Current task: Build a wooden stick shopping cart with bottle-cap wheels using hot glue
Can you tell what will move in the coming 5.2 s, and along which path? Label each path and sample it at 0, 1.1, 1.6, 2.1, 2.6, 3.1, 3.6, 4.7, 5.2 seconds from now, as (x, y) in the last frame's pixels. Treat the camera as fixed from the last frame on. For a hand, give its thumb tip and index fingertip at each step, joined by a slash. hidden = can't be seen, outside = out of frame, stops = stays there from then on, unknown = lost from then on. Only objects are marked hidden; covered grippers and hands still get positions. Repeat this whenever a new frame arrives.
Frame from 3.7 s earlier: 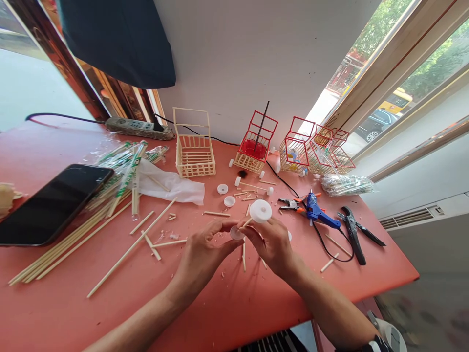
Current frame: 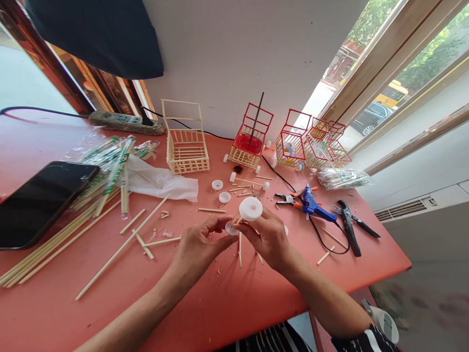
wooden axle with two white bottle-cap wheels: (241, 218) (241, 217) (242, 217) (241, 220) (241, 220) (240, 219) (248, 210) (248, 211) (243, 215)
left hand: (235, 233)/(234, 221) (235, 233)/(236, 222) (235, 234)/(236, 218) (235, 233)/(235, 222) (235, 232)/(235, 221) (235, 232)/(234, 221) (235, 234)/(237, 211) (237, 236)/(237, 207) (236, 233)/(237, 213)

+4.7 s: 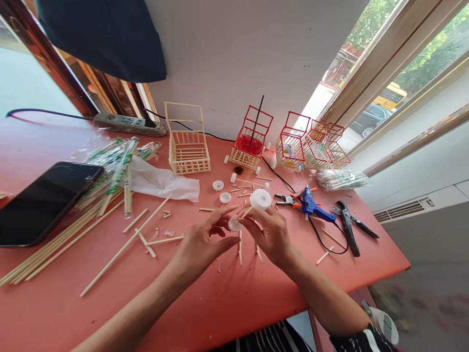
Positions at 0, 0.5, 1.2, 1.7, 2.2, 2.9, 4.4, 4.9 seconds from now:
wooden axle with two white bottle-cap wheels: (248, 211) (244, 215) (242, 218) (243, 217) (244, 215) (241, 218) stops
left hand: (237, 235)/(237, 207) (236, 233)/(237, 213) (237, 232)/(237, 220) (236, 232)/(237, 221) (236, 234)/(238, 213) (237, 233)/(238, 223) stops

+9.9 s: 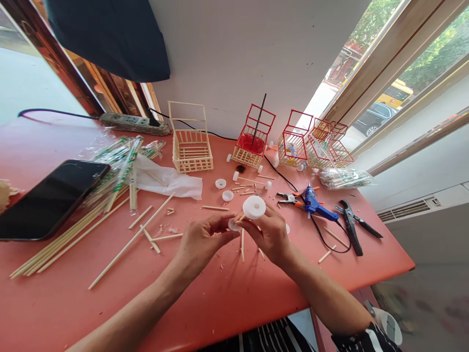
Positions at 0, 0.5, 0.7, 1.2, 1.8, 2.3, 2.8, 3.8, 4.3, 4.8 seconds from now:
wooden axle with two white bottle-cap wheels: (244, 215) (247, 213) (247, 213) (246, 216) (246, 216) (248, 213) (245, 215) (305, 189) (297, 220) (254, 242)
left hand: (241, 229)/(240, 217) (239, 230)/(240, 208) (241, 230)/(241, 210) (241, 229)/(241, 215) (241, 229)/(240, 215) (240, 230)/(239, 208) (240, 228)/(241, 215) (234, 236)/(238, 237) (237, 257)/(245, 255) (227, 232)/(232, 224)
right hand: (239, 220)/(239, 226) (241, 218)/(241, 224) (241, 218)/(240, 224) (240, 219)/(238, 225) (238, 219)/(237, 224) (241, 217)/(241, 223) (240, 219)/(238, 224) (295, 198)/(292, 204) (297, 226)/(291, 232) (269, 247)/(264, 249)

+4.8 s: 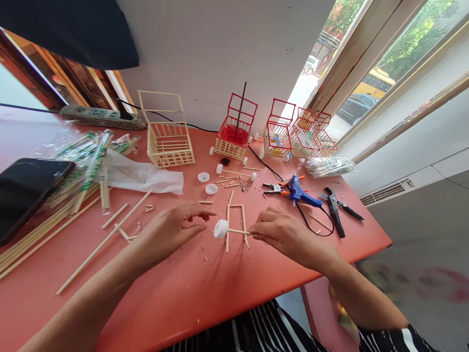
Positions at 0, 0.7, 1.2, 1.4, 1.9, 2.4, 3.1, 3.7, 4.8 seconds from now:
wooden axle with two white bottle-cap wheels: (239, 232) (235, 241) (233, 241) (230, 241) (235, 239) (242, 185) (236, 203) (232, 209) (229, 211)
left hand: (211, 224)/(216, 216) (200, 211)/(210, 209) (207, 227)/(224, 227) (208, 243)/(233, 233) (216, 244)/(235, 233) (227, 199)/(228, 197) (228, 207)/(232, 211) (229, 211)/(230, 220) (227, 212)/(230, 219)
right hand: (253, 235)/(249, 238) (254, 241)/(254, 248) (251, 241)/(253, 247) (246, 243)/(249, 245) (247, 240)/(248, 245) (241, 195)/(238, 197) (232, 206)/(231, 210) (229, 212)/(227, 214) (227, 212)/(227, 216)

